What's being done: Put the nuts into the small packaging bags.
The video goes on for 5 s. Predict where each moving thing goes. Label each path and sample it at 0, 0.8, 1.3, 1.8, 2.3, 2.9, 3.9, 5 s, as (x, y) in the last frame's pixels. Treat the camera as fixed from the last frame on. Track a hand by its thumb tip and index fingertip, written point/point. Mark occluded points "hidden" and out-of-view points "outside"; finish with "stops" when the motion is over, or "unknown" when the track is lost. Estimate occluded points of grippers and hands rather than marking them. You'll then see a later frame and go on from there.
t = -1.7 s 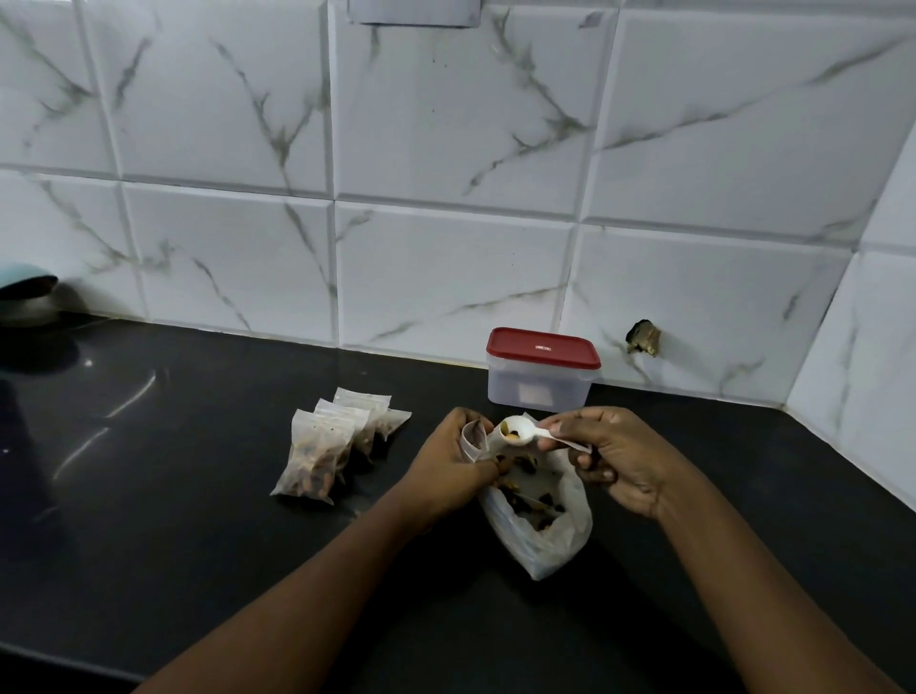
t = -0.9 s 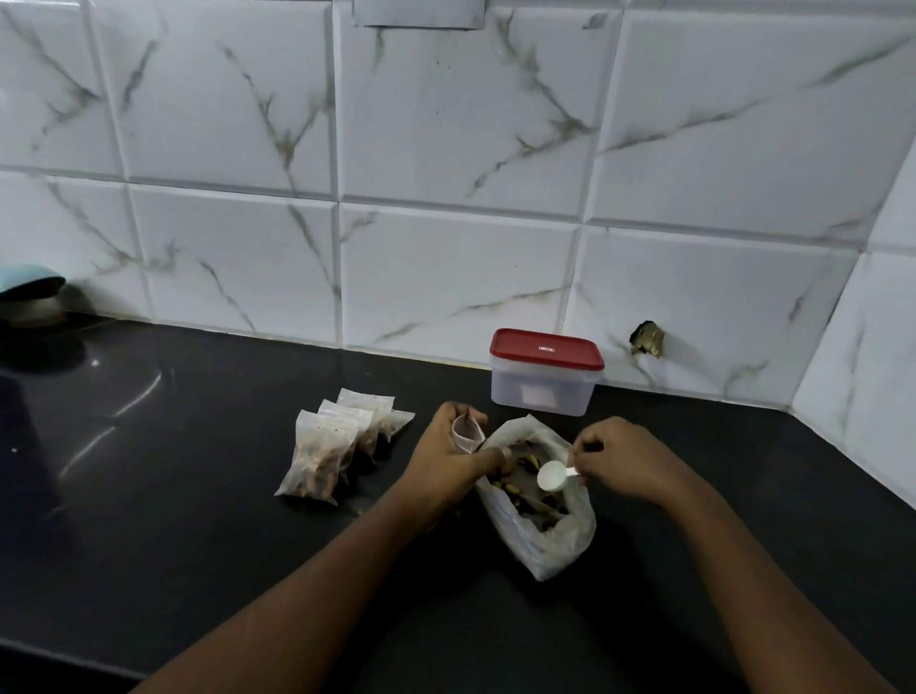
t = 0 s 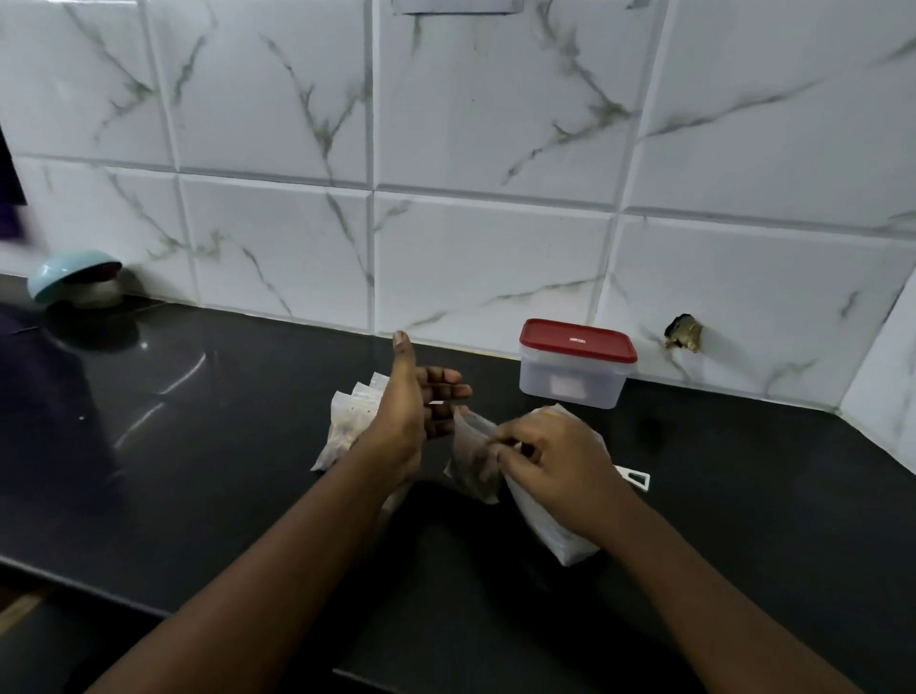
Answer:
small clear bag of nuts: (475, 456) (479, 451) (483, 438) (483, 440) (490, 447) (490, 447) (485, 455) (486, 457)
left hand: (402, 334)/(460, 385) (442, 371)/(479, 431) (473, 409)/(483, 412) (476, 410)/(484, 414) (483, 415)/(492, 419) (480, 414)/(492, 427) (485, 432)/(494, 429) (488, 433)/(495, 431)
right hand: (496, 445)/(489, 443) (503, 435)/(490, 431) (511, 416)/(511, 416) (517, 411)/(516, 418) (515, 415)/(511, 429) (514, 417)/(508, 429) (506, 429)/(503, 436) (505, 428)/(500, 435)

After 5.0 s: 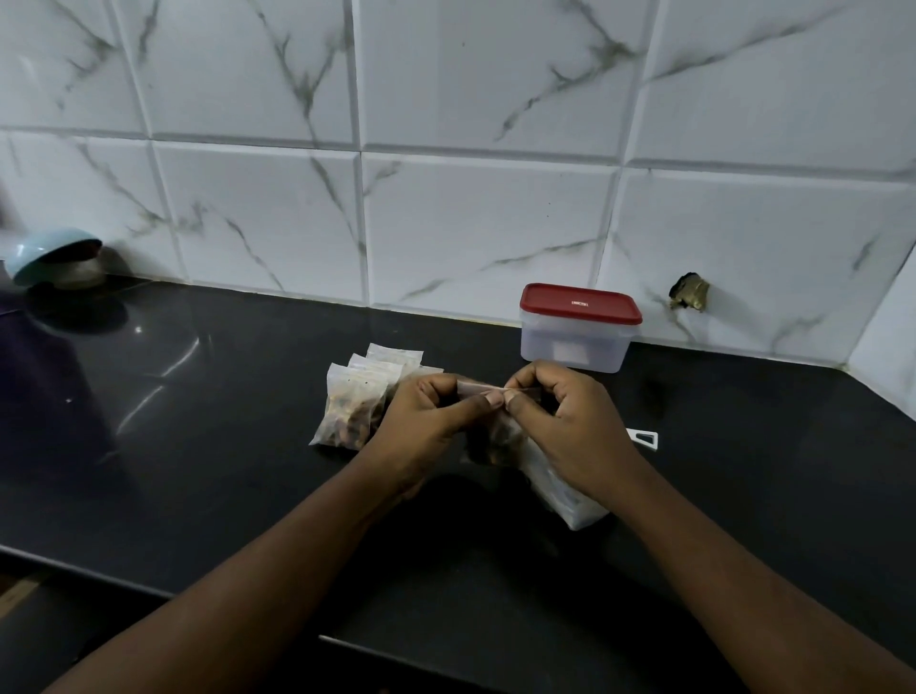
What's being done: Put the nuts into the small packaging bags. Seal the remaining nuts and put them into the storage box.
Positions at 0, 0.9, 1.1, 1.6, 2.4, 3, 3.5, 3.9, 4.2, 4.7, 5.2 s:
white plastic measuring spoon: (638, 438) (638, 438) (638, 438) (638, 438) (601, 400) (639, 355) (657, 346) (651, 353) stops
small clear bag of nuts: (491, 424) (496, 415) (496, 414) (433, 391) (342, 431) stops
large zip bag with blue seal: (558, 485) (558, 485) (558, 485) (558, 485) (558, 485) (569, 419) (565, 408) (569, 403) (570, 406) (555, 406) (579, 380)
left hand: (492, 399)/(499, 396) (478, 385)/(479, 395) (472, 383)/(477, 391) (410, 356)/(416, 359) (550, 368)/(529, 368) (518, 361)/(525, 362) (520, 360)/(525, 361) (514, 362)/(526, 362) (516, 364)/(525, 367) (497, 388)/(520, 376) (510, 343)/(514, 350)
right hand: (509, 393)/(504, 400) (528, 386)/(530, 399) (528, 385)/(532, 401) (544, 359)/(544, 388) (630, 407)/(628, 406) (661, 371)/(655, 356) (660, 357)/(657, 359) (667, 374)/(657, 372) (670, 366)/(660, 365) (608, 416)/(604, 431) (614, 392)/(616, 389)

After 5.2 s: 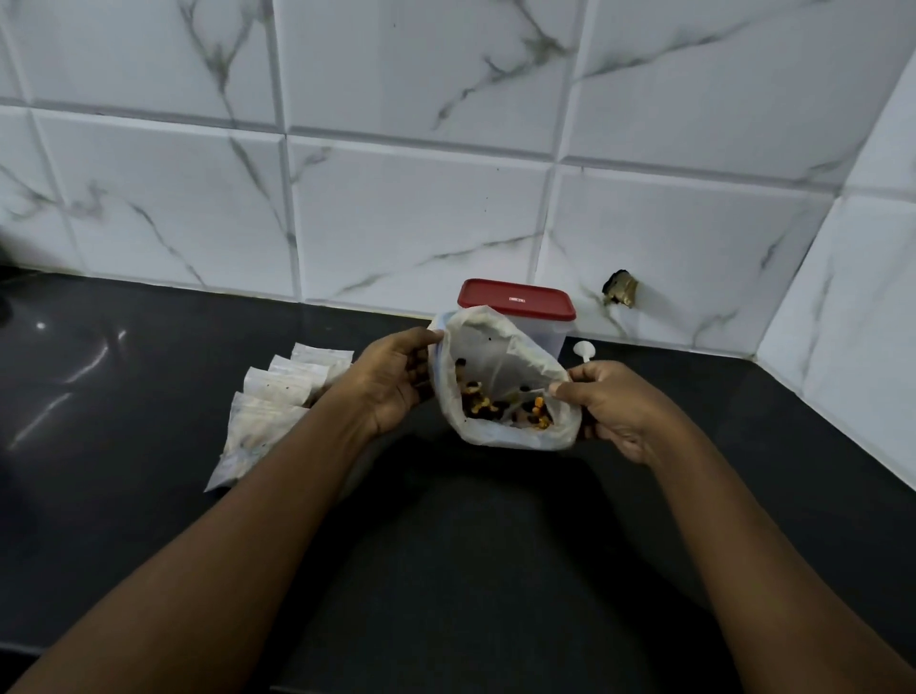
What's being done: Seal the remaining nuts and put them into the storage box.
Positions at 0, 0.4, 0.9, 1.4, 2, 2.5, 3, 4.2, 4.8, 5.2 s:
large zip bag with blue seal: (502, 384) (503, 394) (498, 399) (513, 390) (517, 394) (516, 390) (525, 384) stops
left hand: (443, 343)/(447, 349) (441, 345)/(460, 330) (442, 348)/(446, 368) (420, 379)/(416, 368) (464, 353)/(474, 376) (452, 385)/(443, 372) (455, 368)/(443, 365) (434, 356)/(430, 350) (432, 376)/(441, 351) (432, 366)/(436, 354)
right hand: (546, 390)/(549, 387) (528, 395)/(528, 406) (562, 411)/(541, 399) (597, 379)/(596, 371) (572, 370)/(571, 358) (580, 389)/(575, 354) (602, 373)/(605, 371) (594, 367)/(596, 353) (604, 373)/(610, 354) (615, 358)/(615, 344)

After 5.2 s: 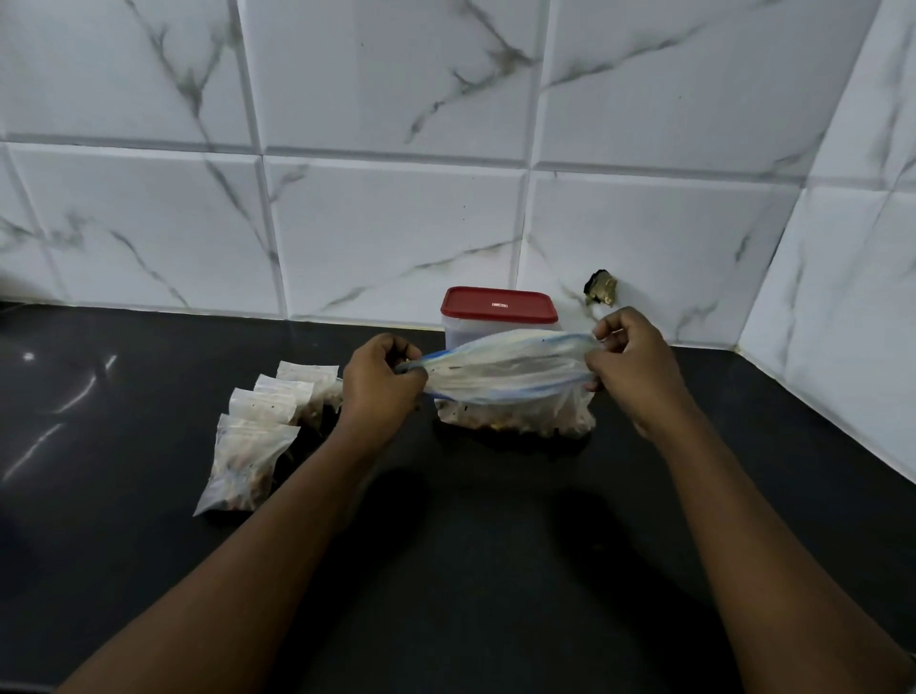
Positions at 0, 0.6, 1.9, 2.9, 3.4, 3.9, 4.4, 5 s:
large zip bag with blue seal: (511, 384) (512, 379) (511, 375) (506, 366) (508, 371) (505, 361) (532, 372) (516, 364)
left hand: (417, 375)/(419, 363) (439, 364)/(445, 344) (453, 363)/(447, 352) (413, 357)/(417, 344) (399, 323)/(397, 313) (378, 294)/(382, 308) (528, 301)/(508, 247) (554, 268)/(560, 267)
right hand: (595, 357)/(593, 343) (562, 360)/(563, 346) (551, 367)/(557, 346) (579, 349)/(564, 323) (614, 327)/(614, 309) (620, 294)/(623, 283) (596, 291)/(595, 280) (575, 431)/(574, 418)

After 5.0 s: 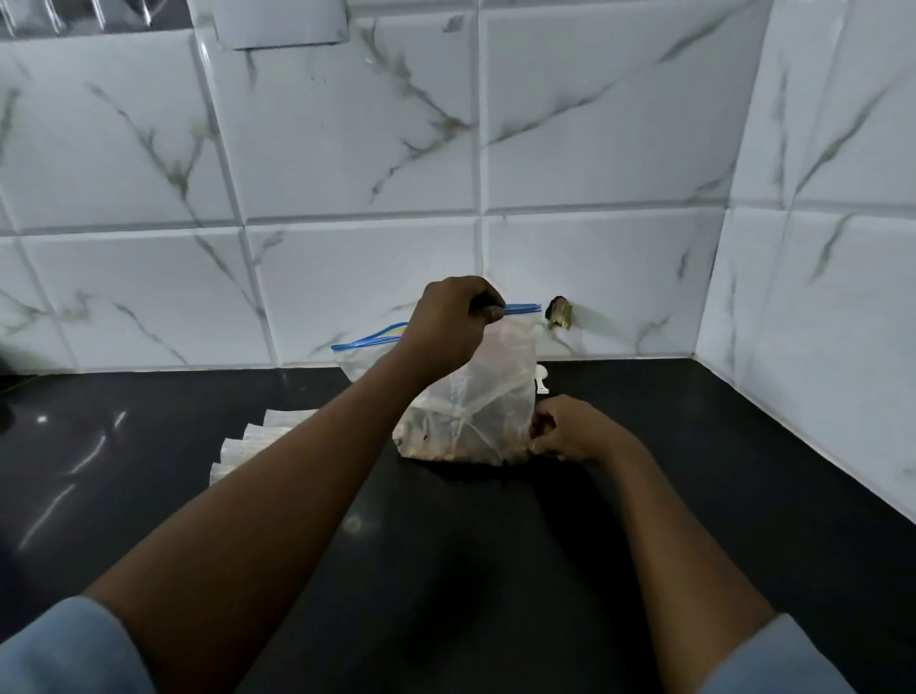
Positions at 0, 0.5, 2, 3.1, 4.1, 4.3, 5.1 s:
large zip bag with blue seal: (469, 395) (463, 383) (477, 384) (495, 363) (502, 349) (502, 348) (448, 371)
left hand: (489, 311)/(495, 309) (456, 290)/(474, 296) (407, 432)/(401, 416) (389, 402)/(394, 395) (380, 388)/(359, 373) (375, 378)/(357, 364) (405, 251)/(414, 240)
right hand: (533, 449)/(530, 438) (539, 446)/(534, 438) (418, 294)/(423, 303) (491, 237)/(497, 260) (524, 217)/(524, 238) (524, 212)/(524, 233) (460, 287)/(466, 269)

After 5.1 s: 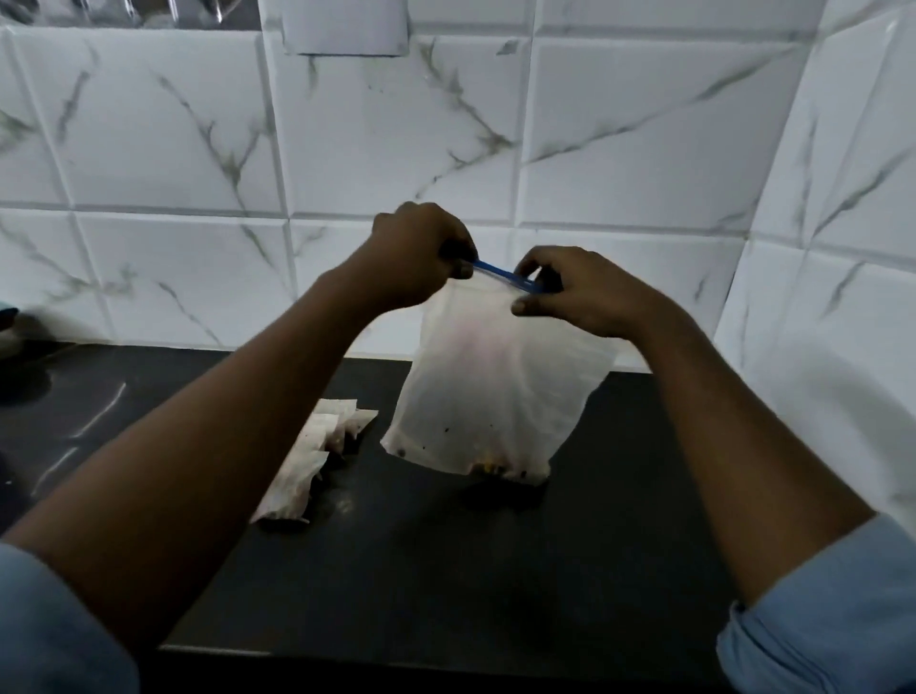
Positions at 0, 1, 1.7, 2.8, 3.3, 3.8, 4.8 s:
large zip bag with blue seal: (494, 379) (470, 484) (481, 512) (481, 496) (471, 487) (467, 495) (465, 482)
left hand: (466, 269)/(474, 260) (396, 539)/(398, 550) (483, 461)/(457, 420) (459, 470)/(444, 425) (477, 539)/(481, 489) (446, 573)/(453, 538) (450, 539)/(453, 535)
right hand: (512, 306)/(516, 289) (545, 546)/(537, 550) (480, 482)/(479, 427) (504, 474)/(508, 436) (496, 532)/(486, 483) (513, 557)/(512, 533) (502, 552)/(500, 546)

